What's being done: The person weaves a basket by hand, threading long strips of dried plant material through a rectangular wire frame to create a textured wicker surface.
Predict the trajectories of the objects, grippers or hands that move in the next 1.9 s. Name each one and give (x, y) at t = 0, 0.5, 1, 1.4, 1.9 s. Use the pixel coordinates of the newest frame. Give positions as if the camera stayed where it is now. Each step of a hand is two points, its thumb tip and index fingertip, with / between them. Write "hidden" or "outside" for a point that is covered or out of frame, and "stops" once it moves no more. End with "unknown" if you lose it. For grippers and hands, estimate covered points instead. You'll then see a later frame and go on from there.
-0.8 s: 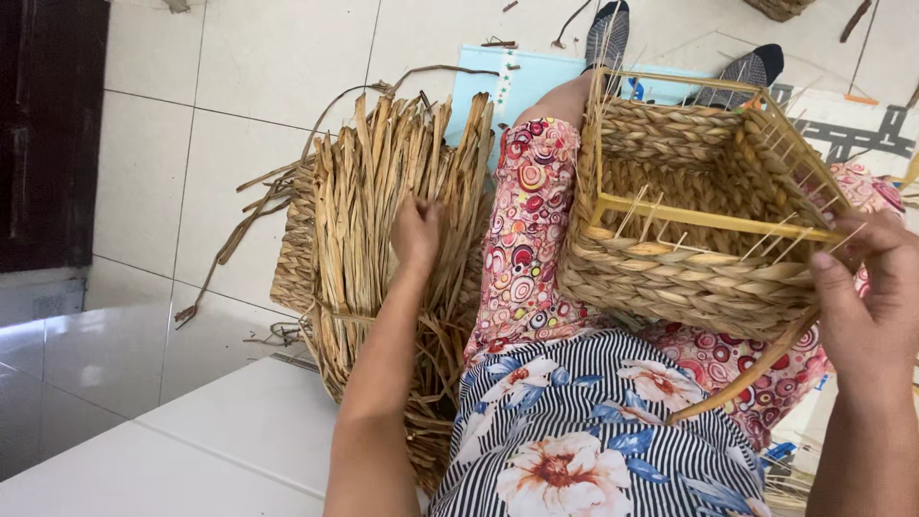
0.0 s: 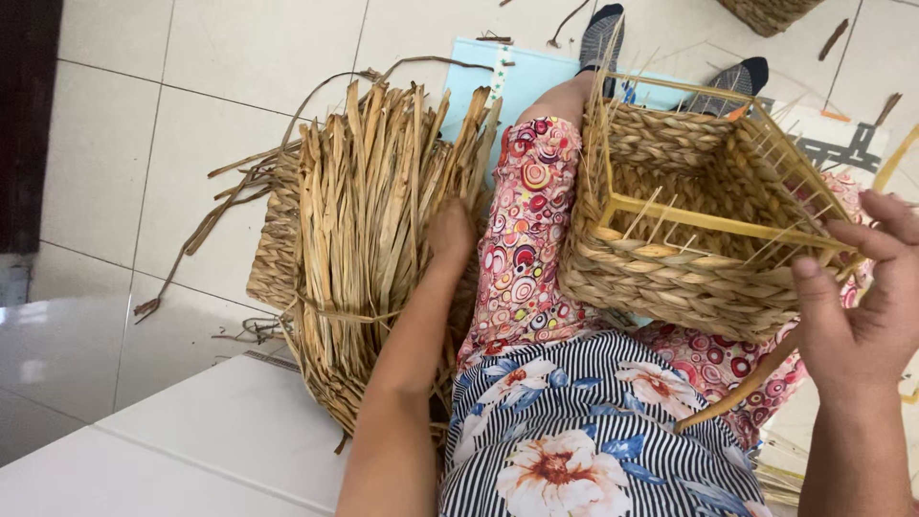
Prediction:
long dried plant strip: hidden (458, 162) (686, 280) (899, 318) (809, 352)
left hand: (464, 211)/(459, 208) (456, 206)/(455, 204) (565, 298)/(568, 280) (478, 242)/(483, 231) (653, 254)/(660, 235)
right hand: (798, 255)/(831, 235) (786, 249)/(797, 244) (814, 311)/(803, 267) (787, 293)/(787, 261) (691, 253)/(700, 237)

